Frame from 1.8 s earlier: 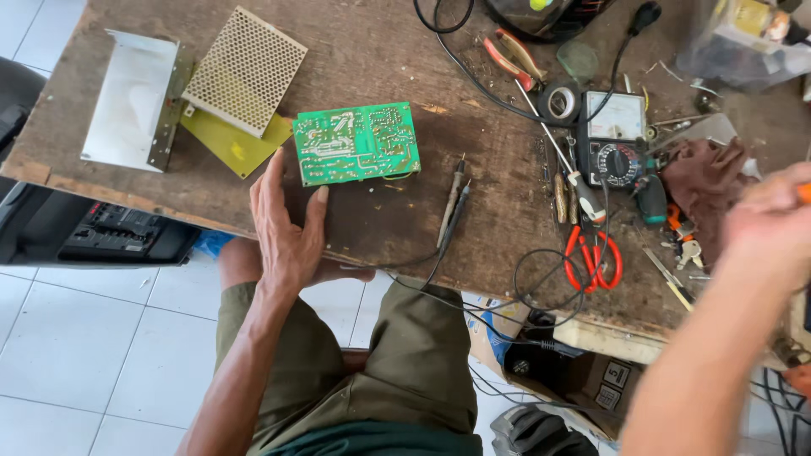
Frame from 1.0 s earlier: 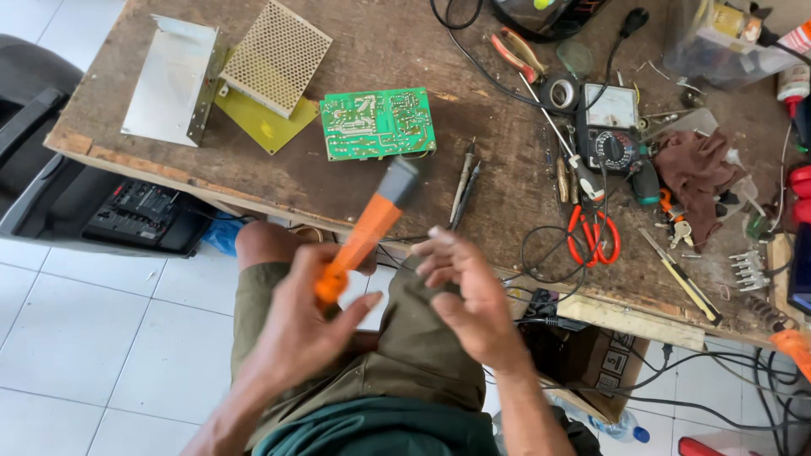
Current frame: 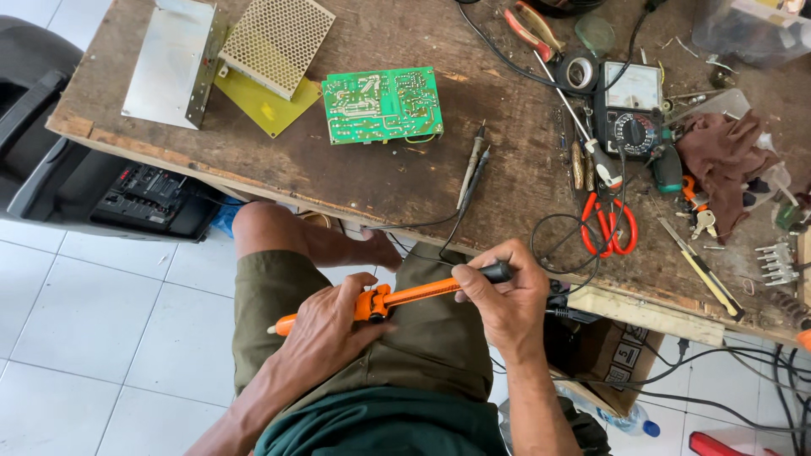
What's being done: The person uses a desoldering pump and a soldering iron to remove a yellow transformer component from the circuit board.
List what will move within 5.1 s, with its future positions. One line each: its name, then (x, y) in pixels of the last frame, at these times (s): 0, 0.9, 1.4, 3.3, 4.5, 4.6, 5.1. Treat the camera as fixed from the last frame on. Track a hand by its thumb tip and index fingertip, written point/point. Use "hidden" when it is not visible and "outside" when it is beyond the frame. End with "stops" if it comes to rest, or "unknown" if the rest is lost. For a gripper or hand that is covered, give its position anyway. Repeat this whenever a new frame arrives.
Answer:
orange desoldering pump: (380, 301) (373, 322) (394, 328) (337, 246) (398, 262) (350, 214) (307, 136)
orange soldering iron: (805, 337) (805, 337) (805, 337) (742, 309) (487, 159) (505, 153) (474, 169)
left hand: (396, 335)/(371, 290) (403, 351)/(362, 326) (418, 364)/(388, 337) (343, 254)/(351, 250) (426, 294)/(401, 258) (374, 244)/(365, 225) (320, 173)/(343, 170)
right hand: (459, 276)/(485, 283) (492, 263)/(460, 266) (456, 273)/(437, 267) (745, 334)/(723, 329) (483, 187)/(489, 173) (516, 182)/(519, 173) (487, 194)/(490, 182)

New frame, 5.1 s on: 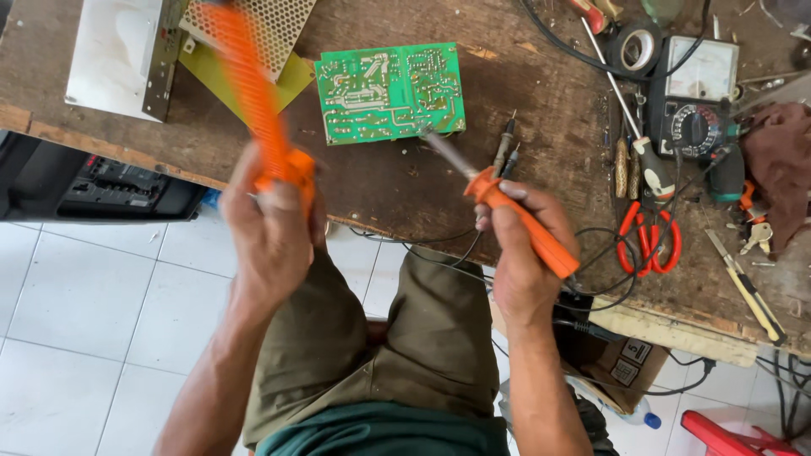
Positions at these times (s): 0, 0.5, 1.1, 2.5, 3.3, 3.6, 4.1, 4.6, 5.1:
orange desoldering pump: (279, 158) (411, 291) (227, 125) (260, 48) (321, 49) (356, 52) (267, 71) (396, 303) (419, 306)
orange soldering iron: (494, 196) (438, 214) (471, 206) (466, 200) (471, 198) (473, 196) (525, 194) (560, 189) (486, 192)
left hand: (295, 216)/(329, 191) (455, 340)/(415, 289) (150, 171)/(275, 106) (180, 64)/(302, 103) (243, 60)/(359, 101) (303, 57)/(382, 95) (244, 74)/(293, 122) (427, 350)/(390, 301) (459, 358)/(421, 299)
right hand: (507, 219)/(510, 199) (441, 240)/(446, 214) (485, 221)/(487, 205) (485, 226)/(488, 210) (484, 225)/(487, 210) (483, 227)/(488, 211) (537, 229)/(542, 207) (587, 235)/(586, 193) (490, 213)/(502, 188)

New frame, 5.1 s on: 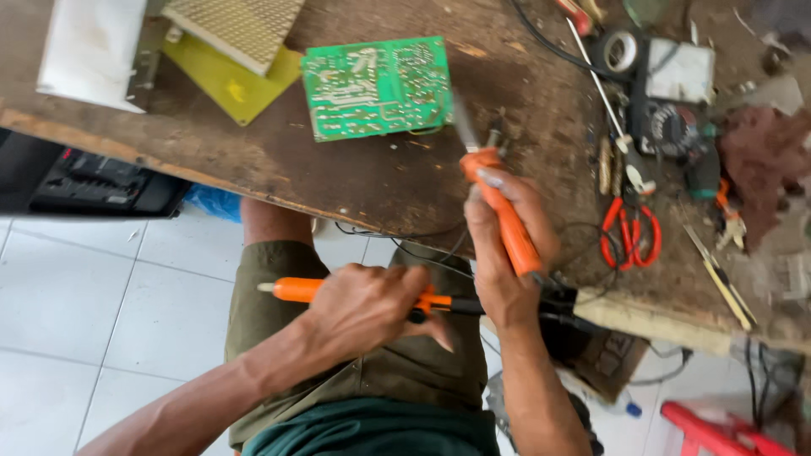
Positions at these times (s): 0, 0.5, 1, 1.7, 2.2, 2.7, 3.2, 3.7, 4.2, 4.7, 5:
orange desoldering pump: (412, 300) (280, 190) (293, 182) (305, 26) (369, 30) (249, 42) (397, 303) (363, 270) (383, 286) (343, 267) (289, 227)
orange soldering iron: (488, 179) (468, 183) (469, 183) (469, 179) (468, 182) (529, 175) (507, 192) (517, 184) (469, 187) (484, 185) (464, 188)
left hand: (451, 351)/(414, 293) (271, 204)/(316, 180) (276, 191)/(325, 164) (227, 31)/(343, 70) (322, 20)/(383, 70) (233, 86)/(318, 104) (435, 341)/(397, 298) (392, 314)/(373, 260) (423, 332)/(389, 283) (384, 306)/(368, 240) (289, 253)/(316, 218)
right hand: (485, 207)/(497, 183) (474, 205)/(483, 189) (475, 202)/(482, 186) (479, 202)/(483, 187) (477, 204)/(481, 189) (541, 207)/(550, 184) (512, 241)/(515, 202) (523, 216)/(524, 193) (458, 224)/(466, 197) (495, 209)/(497, 187) (475, 208)/(478, 192)

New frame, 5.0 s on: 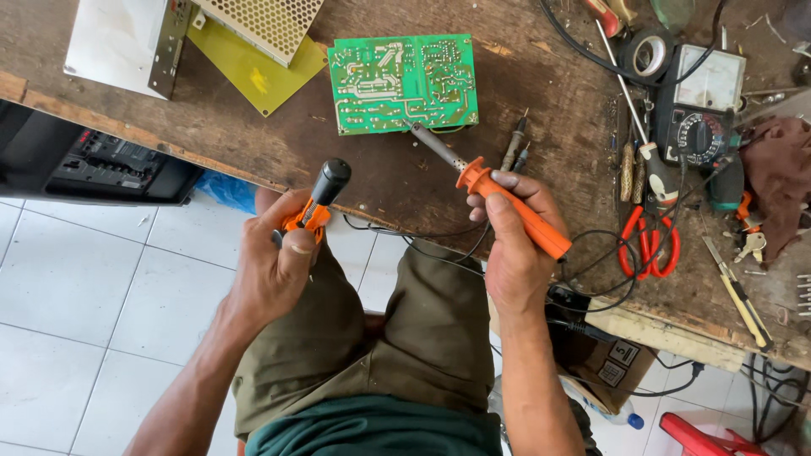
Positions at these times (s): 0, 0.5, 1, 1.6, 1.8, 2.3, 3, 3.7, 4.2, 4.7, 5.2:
orange desoldering pump: (305, 219) (305, 205) (308, 140) (328, 139) (329, 138) (330, 139) (330, 138) (332, 140) (331, 139) (335, 140) (292, 52)
orange soldering iron: (484, 185) (488, 184) (483, 184) (470, 191) (464, 194) (464, 202) (453, 207) (454, 203) (467, 200) stops
green circuit board: (402, 85) (402, 85) (404, 79) (404, 81) (403, 80) (403, 81) (404, 80) (402, 74) (401, 74) (401, 75) (406, 68)
left hand: (307, 246)/(332, 211) (296, 231)/(339, 193) (281, 134)/(343, 116) (324, 135)/(339, 112) (324, 136)/(340, 114) (330, 135)/(345, 117) (326, 134)/(347, 121) (328, 134)/(351, 129) (328, 133)/(351, 126) (333, 137)/(355, 130) (227, 78)/(324, 66)
right hand: (495, 206)/(497, 189) (500, 202)/(501, 185) (500, 202)/(498, 186) (478, 216)/(488, 198) (470, 218)/(483, 202) (471, 224)/(482, 211) (457, 231)/(470, 218) (455, 227)/(466, 212) (470, 225)/(483, 209) (475, 218)/(485, 205) (475, 222)/(485, 201)

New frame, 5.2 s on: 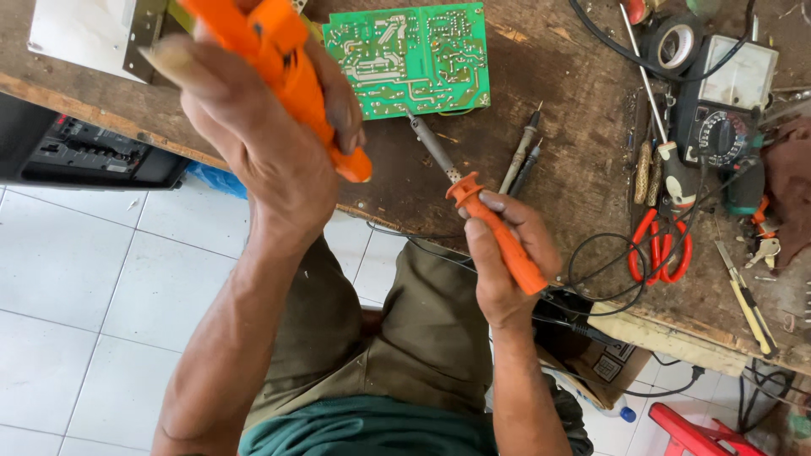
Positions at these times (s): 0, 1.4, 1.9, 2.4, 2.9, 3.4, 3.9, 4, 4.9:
orange desoldering pump: (276, 51) (299, 156) (235, 47) (287, 8) (312, 9) (304, 14) (292, 15) (294, 16) (306, 9)
orange soldering iron: (473, 203) (493, 189) (488, 183) (480, 190) stops
left hand: (186, 93)/(317, 63) (292, 177)/(328, 175) (109, 77)/(305, 63) (169, 7)/(329, 59) outside/(335, 53) outside/(318, 30) outside/(292, 13) outside/(294, 15) outside/(316, 17)
right hand: (480, 228)/(491, 205) (512, 211)/(512, 189) (503, 204)/(502, 187) (489, 216)/(496, 195) (485, 223)/(494, 200) (485, 223)/(493, 201) (484, 222)/(492, 202) (484, 223)/(492, 202) (492, 217)/(494, 198)

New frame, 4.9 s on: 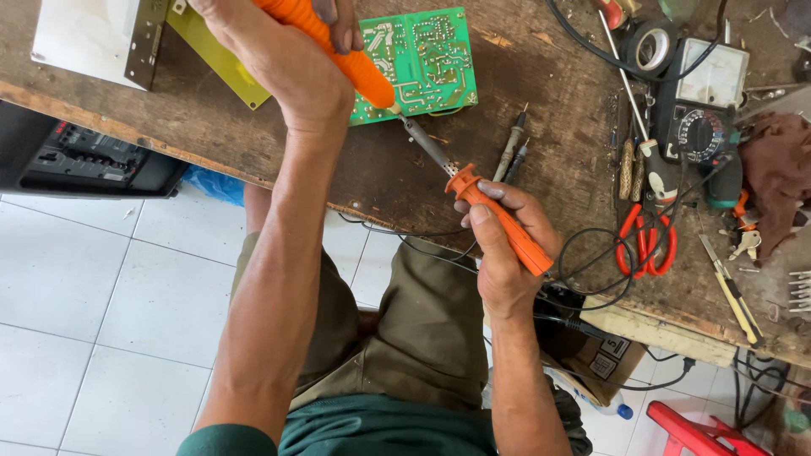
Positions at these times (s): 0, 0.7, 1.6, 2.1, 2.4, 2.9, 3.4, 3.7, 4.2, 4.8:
orange desoldering pump: (304, 18) (356, 230) (339, 209) (325, 143) stops
orange soldering iron: (470, 191) (573, 173) (540, 158) (471, 170) (470, 173) (465, 177) (453, 186) stops
left hand: outside/(314, 26) (390, 273)/(360, 226) (376, 238)/(364, 194) (319, 141)/(344, 120) (315, 141)/(344, 123) stops
right hand: (483, 214)/(485, 197) (594, 218)/(593, 178) (551, 192)/(555, 161) (480, 194)/(487, 178) (478, 199)/(485, 182) (470, 204)/(482, 187) (458, 212)/(472, 197) stops

